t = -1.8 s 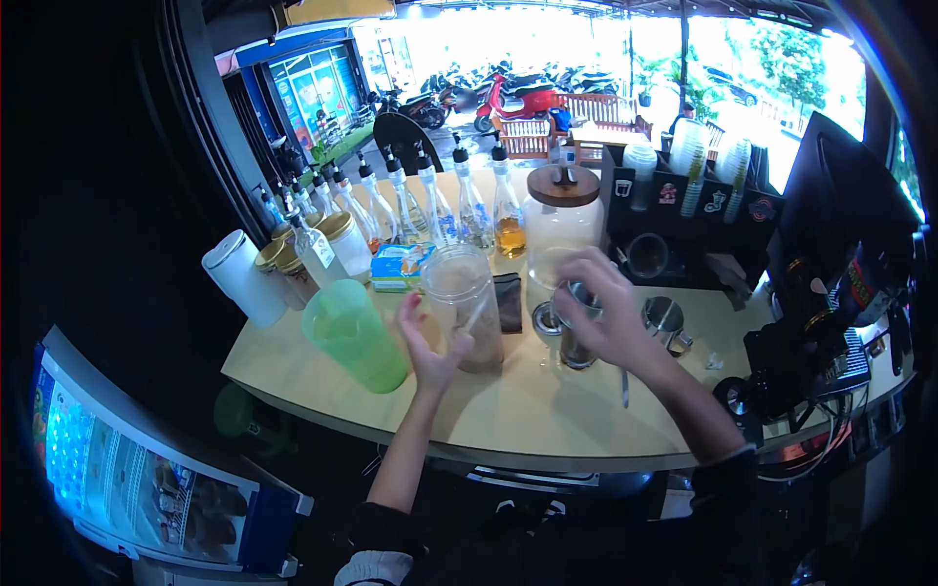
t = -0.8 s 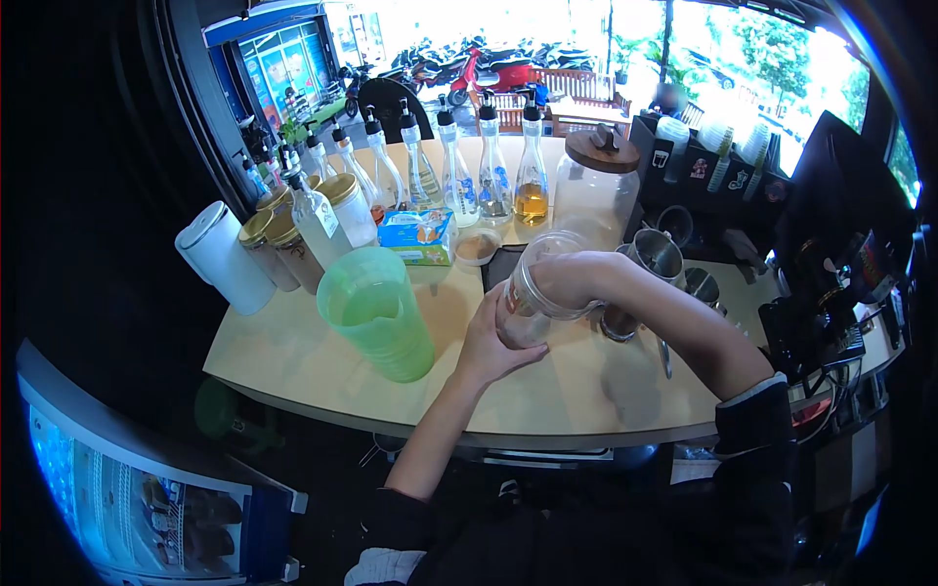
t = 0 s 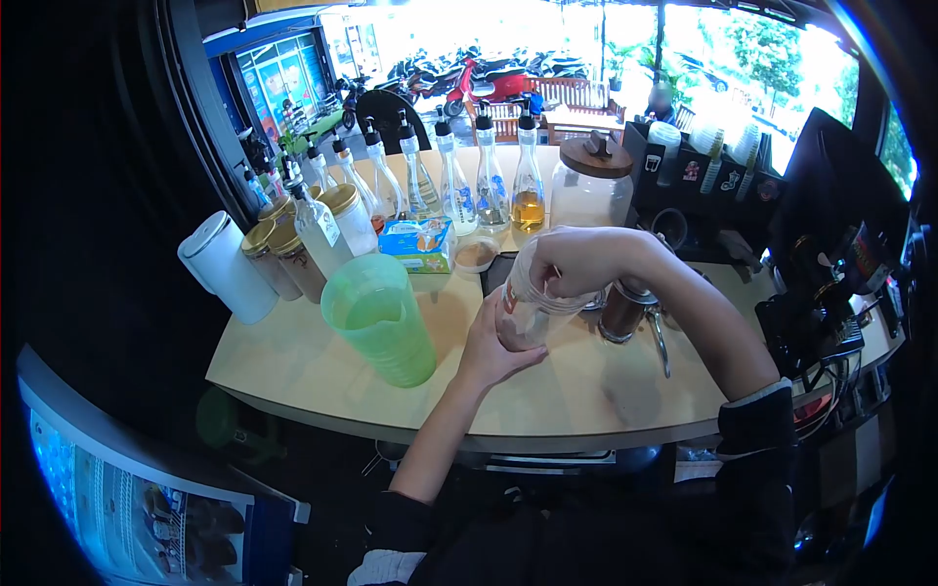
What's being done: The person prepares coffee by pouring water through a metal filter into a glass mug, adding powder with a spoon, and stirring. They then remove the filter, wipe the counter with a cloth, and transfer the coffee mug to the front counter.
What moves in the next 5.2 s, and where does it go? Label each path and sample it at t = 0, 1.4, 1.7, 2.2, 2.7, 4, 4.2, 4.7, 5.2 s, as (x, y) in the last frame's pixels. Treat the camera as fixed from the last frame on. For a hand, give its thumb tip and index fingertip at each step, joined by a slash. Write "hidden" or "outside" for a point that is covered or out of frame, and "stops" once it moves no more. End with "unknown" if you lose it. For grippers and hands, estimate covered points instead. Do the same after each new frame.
clear plastic powder jar: (533, 300) (512, 284) stops
white plastic spoon: hidden (681, 226) (681, 238) (689, 234) (695, 247) (517, 236) (511, 230) hidden hidden
metal coffee filter: (638, 284) (638, 284) (638, 284) (638, 284) (638, 284) (638, 284) (638, 284) (638, 284) (644, 264)
left hand: (544, 347)/(509, 281) (543, 340)/(514, 293) (549, 339)/(518, 293) (549, 340)/(519, 294) (547, 339)/(519, 295) (526, 336)/(488, 285) (527, 337)/(481, 282) (570, 337)/(554, 311) (670, 284)/(640, 233)
right hand: (558, 289)/(546, 291) (709, 232)/(702, 225) (702, 245)/(697, 240) (713, 244)/(709, 236) (716, 260)/(712, 249) (552, 224)/(541, 224) (539, 228)/(530, 226) (689, 234)/(687, 223) (712, 305)/(711, 305)

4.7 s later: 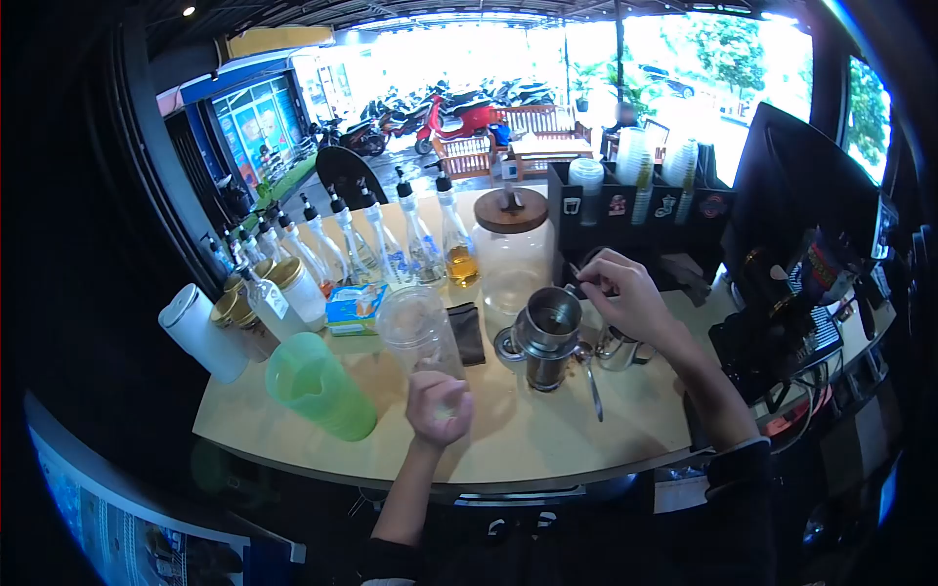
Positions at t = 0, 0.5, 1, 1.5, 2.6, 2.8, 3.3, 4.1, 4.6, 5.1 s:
small steel pitcher: (617, 347) (617, 347) (624, 335) (635, 281) (609, 267) (611, 265) (609, 256) (596, 255) (609, 258) (613, 258)
left hand: (473, 399)/(452, 377) (576, 338)/(540, 291) (570, 325)/(535, 282) (573, 334)/(546, 281) unknown
right hand: (589, 287)/(586, 275) (646, 342)/(648, 342) (645, 325)/(644, 336) (661, 252)/(664, 267) (614, 232)/(633, 239) (614, 225)/(633, 236) (618, 216)/(634, 228) (601, 218)/(620, 228) (616, 221)/(634, 231) (620, 220)/(637, 232)

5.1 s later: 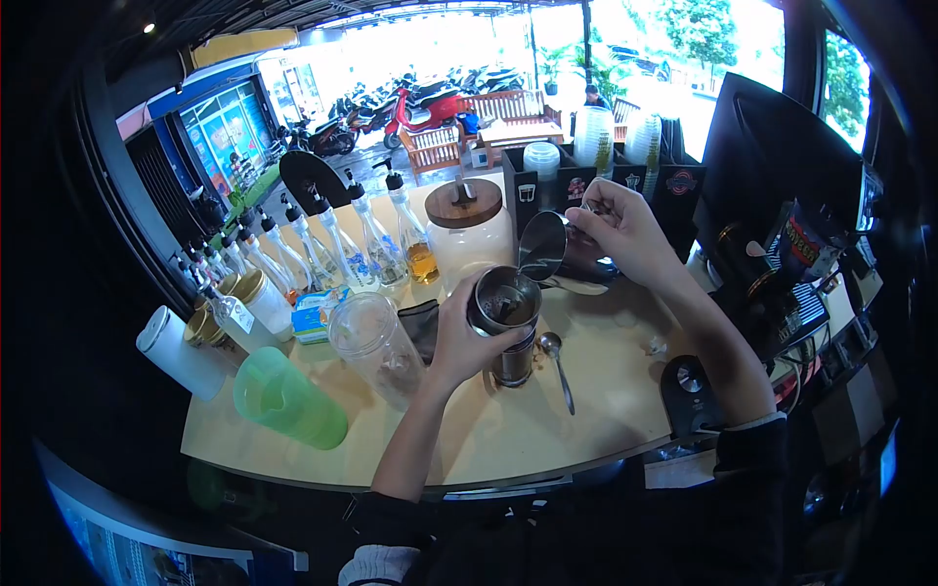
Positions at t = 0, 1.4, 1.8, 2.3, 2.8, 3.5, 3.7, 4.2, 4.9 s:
metal coffee filter: (504, 302) (499, 287) (497, 279) (501, 296) (502, 298) (502, 295) (494, 288) (478, 278) (465, 299)
small steel pitcher: (560, 249) (585, 265) (606, 311) (606, 331) stops
left hand: (526, 326)/(499, 269) (521, 310)/(491, 256) (517, 298)/(484, 249) (521, 313)/(486, 268) (521, 319)/(489, 271) (520, 316)/(486, 267) (516, 305)/(477, 259) (508, 294)/(464, 252) (488, 307)/(445, 281)
right hand: (567, 207)/(587, 218) (610, 218)/(617, 234) (631, 277)/(638, 293) (632, 309)/(639, 319) (637, 316)/(640, 328) (547, 366)/(572, 318) (506, 370)/(536, 307) (493, 365)/(530, 303) (508, 371)/(543, 305)

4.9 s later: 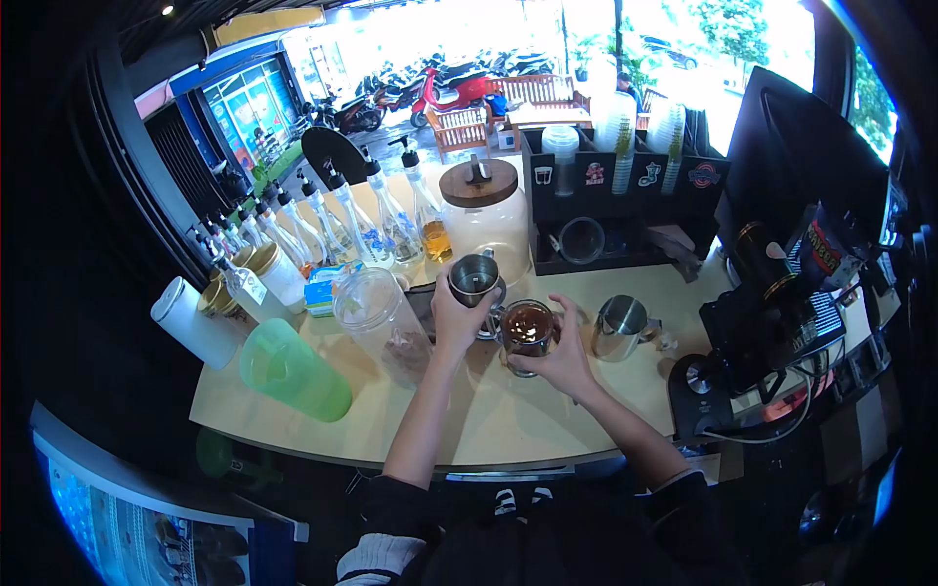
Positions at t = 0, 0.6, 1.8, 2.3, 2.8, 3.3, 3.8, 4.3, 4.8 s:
clear plastic powder jar: (383, 325) (383, 325) (361, 332) (350, 346) (350, 346) (355, 345) (351, 345) (344, 362) (336, 350)
metal coffee filter: (473, 280) (482, 307) stops
translucent round jar lid: hidden hidden (388, 296) (381, 276) (374, 256) (307, 305) (295, 337) (317, 328) (307, 319)
left hand: (497, 289)/(455, 260) (499, 316)/(463, 287) (405, 350)/(345, 333) (386, 380)/(338, 343) (383, 379)/(338, 339) (385, 378)/(338, 338) (385, 377)/(330, 338) (327, 407)/(280, 393) (321, 388)/(265, 370)
right hand: (512, 355)/(552, 291) (516, 360)/(553, 296) (450, 400)/(448, 372) (375, 285)/(396, 263) (353, 250)/(371, 221) (299, 314)/(325, 260) (309, 355)/(304, 319) (341, 381)/(375, 304) (332, 392)/(353, 334)

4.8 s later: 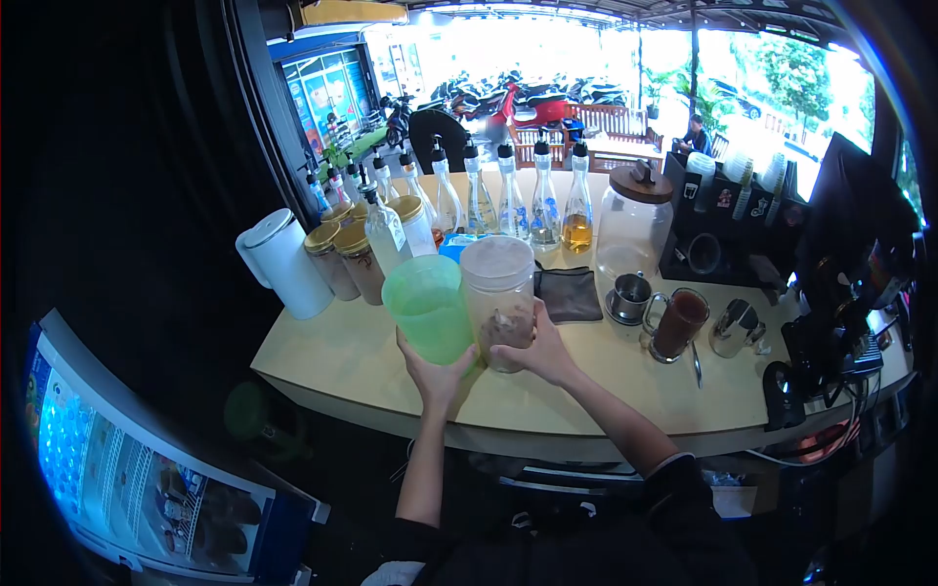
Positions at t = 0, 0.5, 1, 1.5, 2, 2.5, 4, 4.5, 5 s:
clear plastic powder jar: (501, 306) (456, 294) stops
glass mug: (679, 324) (679, 324) (679, 324) (679, 324) (675, 325) (670, 323) (635, 314) (624, 313) (618, 310)
translucent round jar lid: (497, 262) (448, 254) stops
green plastic pitcher: (429, 312) (391, 301) stops
dark grey cloth: (567, 294) (567, 294) (560, 305) (652, 381) (669, 390) (670, 389) (673, 335) (665, 317) (650, 326)
long metal spoon: (696, 360) (696, 360) (696, 360) (696, 360) (696, 360) (696, 360) (709, 342) (703, 318) (703, 318)
left hand: (471, 344)/(403, 316) (431, 329)/(367, 306) (454, 368)/(427, 354) (652, 316)/(648, 295) (656, 292)/(651, 303) (648, 293)/(656, 302) (602, 282)/(612, 294) (590, 282)/(598, 299) (583, 277)/(590, 296)
right hand: (493, 347)/(520, 293) (460, 337)/(485, 282) (545, 340)/(548, 316) (641, 415)/(645, 401) (670, 426)/(676, 398) (666, 422)/(670, 388) (677, 346)/(681, 324) (666, 324)/(664, 304) (637, 334)/(636, 312)

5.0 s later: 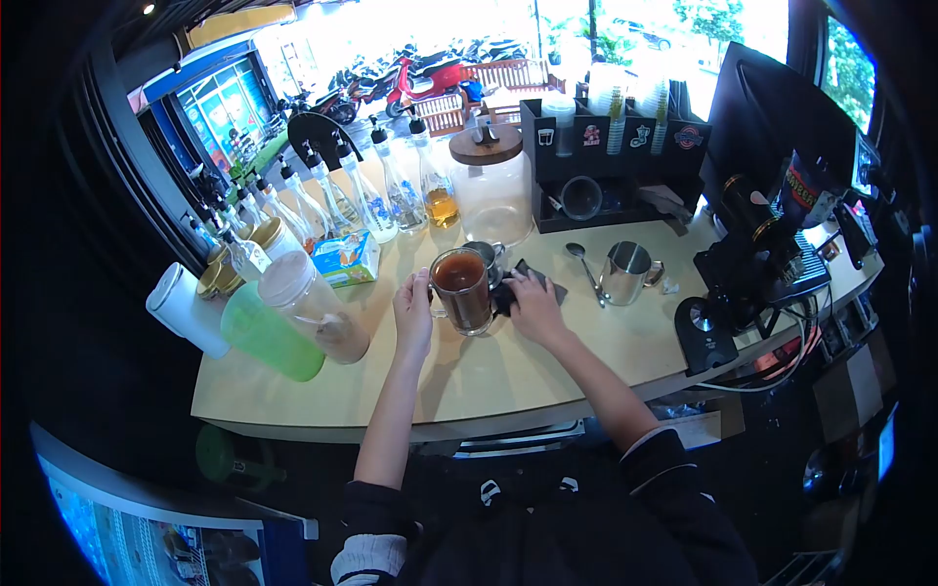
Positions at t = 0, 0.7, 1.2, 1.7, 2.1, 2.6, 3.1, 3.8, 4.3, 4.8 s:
glass mug: (463, 290) (439, 299) (436, 304) (439, 306) (442, 308) (461, 312) (511, 312) (638, 333) (713, 364) (774, 436)
dark grey cloth: (526, 290) (537, 270) (493, 344) (529, 298) (531, 329) (517, 304) (570, 335) (595, 345) stops
left hand: (420, 264)/(432, 281) (393, 275)/(405, 295) (385, 283)/(400, 296) unknown
right hand: (513, 301)/(509, 277) (531, 276)/(528, 253) (497, 358)/(476, 338) (519, 312)/(516, 285) (539, 342)/(526, 315) (506, 320)/(494, 294) (573, 352)/(560, 321) (644, 371)/(661, 306) (712, 399)/(737, 352) (765, 463)/(799, 434)

